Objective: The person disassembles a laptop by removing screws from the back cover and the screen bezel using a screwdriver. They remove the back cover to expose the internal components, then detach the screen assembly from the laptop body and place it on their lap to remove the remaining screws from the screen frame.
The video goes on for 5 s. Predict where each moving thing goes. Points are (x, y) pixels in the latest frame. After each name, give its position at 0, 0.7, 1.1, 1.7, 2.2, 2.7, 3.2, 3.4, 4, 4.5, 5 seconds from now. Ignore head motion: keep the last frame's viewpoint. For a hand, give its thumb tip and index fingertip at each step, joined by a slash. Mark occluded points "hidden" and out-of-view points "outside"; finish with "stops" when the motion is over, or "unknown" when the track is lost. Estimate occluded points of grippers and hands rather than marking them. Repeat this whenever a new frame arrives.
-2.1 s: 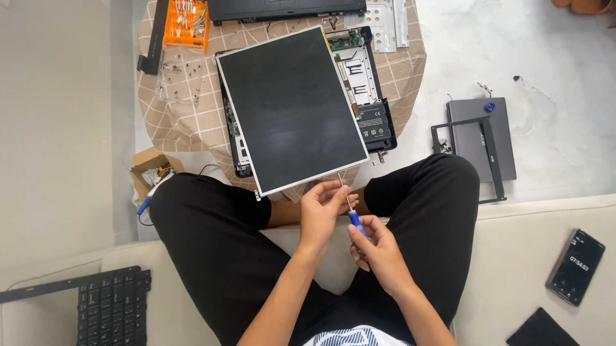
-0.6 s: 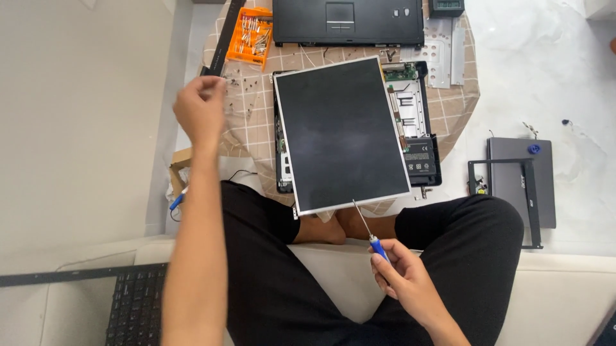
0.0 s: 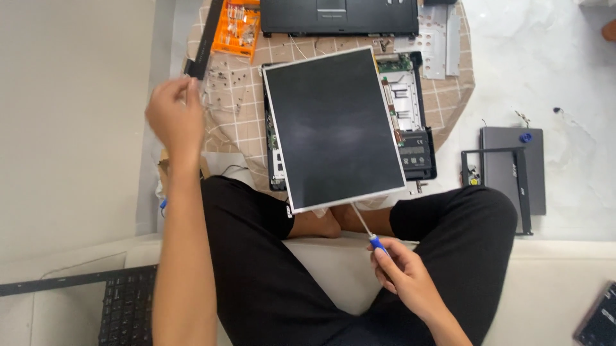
blue-handled screwdriver: (373, 239) (341, 255) (341, 253) (341, 251) (337, 254) (337, 252) (338, 254) (337, 254) (336, 256) (338, 254) (345, 270)
left hand: (191, 84)/(195, 84) (329, 221)/(331, 213) (332, 219)/(333, 213) (335, 218)/(331, 211) (330, 216)/(331, 214) (332, 220)/(334, 212) (329, 221)/(338, 216) (338, 221)/(335, 220) (335, 221)/(334, 216) (332, 221)/(333, 214) (332, 229)/(337, 228)
right hand: (376, 251)/(365, 251) (346, 264)/(336, 275) (343, 263)/(336, 274) (338, 262)/(336, 270) (337, 263)/(330, 265) (341, 259)/(324, 264) (338, 263)/(324, 266) (331, 265)/(331, 270) (331, 265)/(329, 265) (336, 261)/(326, 262) (342, 280)/(335, 281)

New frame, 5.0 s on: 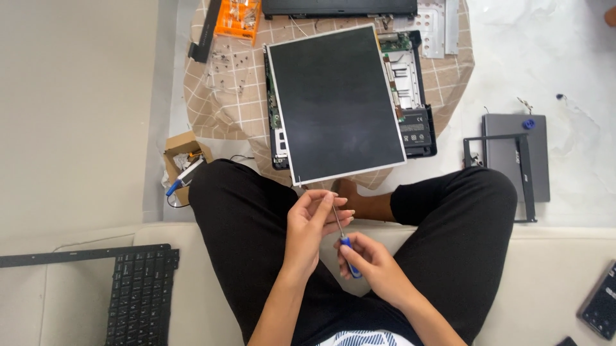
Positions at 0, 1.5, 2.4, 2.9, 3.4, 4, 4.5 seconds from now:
LCD screen panel: (336, 104) (339, 104) (337, 106) (335, 102) (336, 100) (346, 100) (351, 88)
blue-handled screwdriver: (344, 239) (374, 219) (415, 180) (415, 167) (393, 204) (362, 228) (370, 215)
metal hinge bracket: (354, 175) (355, 173) (355, 175) (361, 166) (363, 167) (384, 162) (397, 147)
left hand: (330, 196)/(335, 197) (314, 188)/(290, 176) (303, 176)/(314, 181) (302, 174)/(311, 180) (314, 164)/(329, 175) (335, 172)/(327, 193) (343, 157)/(357, 172)
right hand: (341, 248)/(334, 250) (356, 215)/(362, 226) (382, 169)/(389, 161) (387, 168)/(392, 151) (383, 205)/(378, 199) (366, 237)/(352, 224) (374, 225)/(362, 213)

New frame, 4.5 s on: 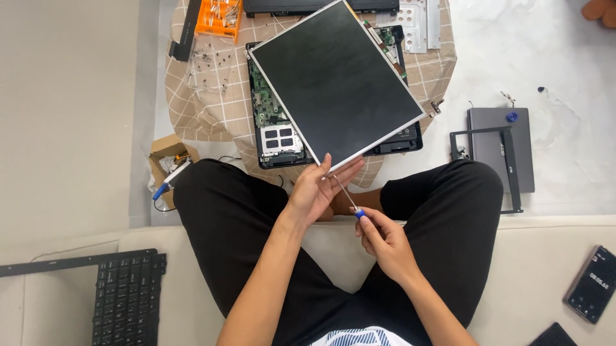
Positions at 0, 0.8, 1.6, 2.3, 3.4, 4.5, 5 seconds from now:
blue-handled screwdriver: (358, 211) (355, 210) (364, 208) (362, 211) (363, 211) (367, 215) (367, 185)
left hand: (329, 154)/(344, 168) (328, 153)/(350, 154) (332, 155)/(354, 158) (332, 157)/(354, 158) (333, 158)/(356, 158) (335, 159)/(358, 161) (335, 163)/(351, 170)
right hand: (363, 221)/(350, 210) (362, 217)/(347, 207) (356, 215)/(362, 212) (355, 219)/(360, 215) (359, 217)/(367, 213) (357, 220)/(367, 216) (344, 185)/(345, 187)

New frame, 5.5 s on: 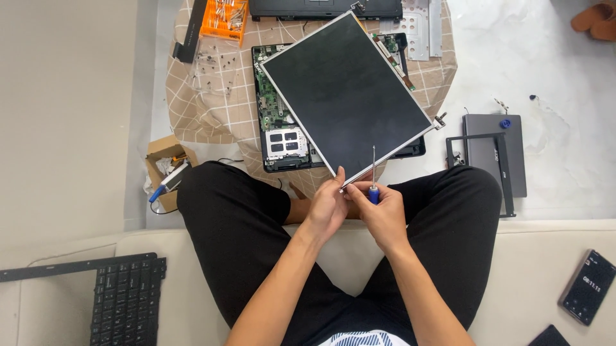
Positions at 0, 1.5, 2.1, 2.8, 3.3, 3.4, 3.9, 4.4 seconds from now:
LCD screen panel: (347, 96) (345, 96) (343, 98) (350, 91) (335, 98) (335, 98) (342, 98) (336, 100)
blue-handled screwdriver: (373, 186) (372, 191) (374, 191) (197, 45) (456, 140) (416, 191) (400, 179) (420, 13)
metal hinge bracket: (392, 155) (391, 155) (388, 157) (402, 138) (386, 158) (390, 164) (412, 162) (406, 1)
left hand: (341, 168)/(357, 174) (344, 171)/(365, 176) (341, 171)/(363, 174) (332, 172)/(360, 173) (329, 171)/(339, 190) (332, 177)/(350, 180) (338, 171)/(359, 178) (330, 172)/(349, 175)
right hand: (346, 188)/(348, 188) (345, 191)/(348, 188) (349, 196)/(351, 192) (204, 62)/(198, 58) (435, 120)/(437, 136) (392, 179)/(389, 181) (373, 172)/(369, 183) (409, 16)/(406, 30)

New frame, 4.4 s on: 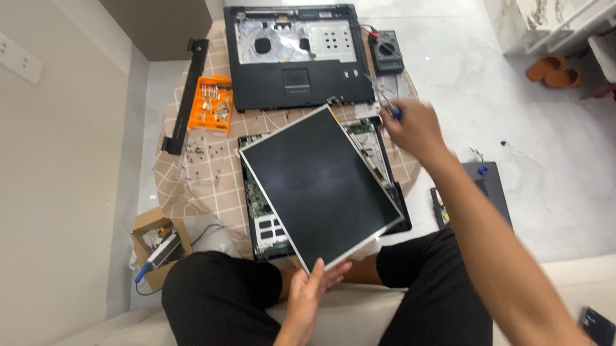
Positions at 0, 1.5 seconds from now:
LCD screen panel: (321, 186) (369, 207)
blue-handled screwdriver: (391, 108) outside
left hand: (322, 260)/(340, 259) (288, 253)/(291, 235)
right hand: (382, 110)/(380, 120) outside

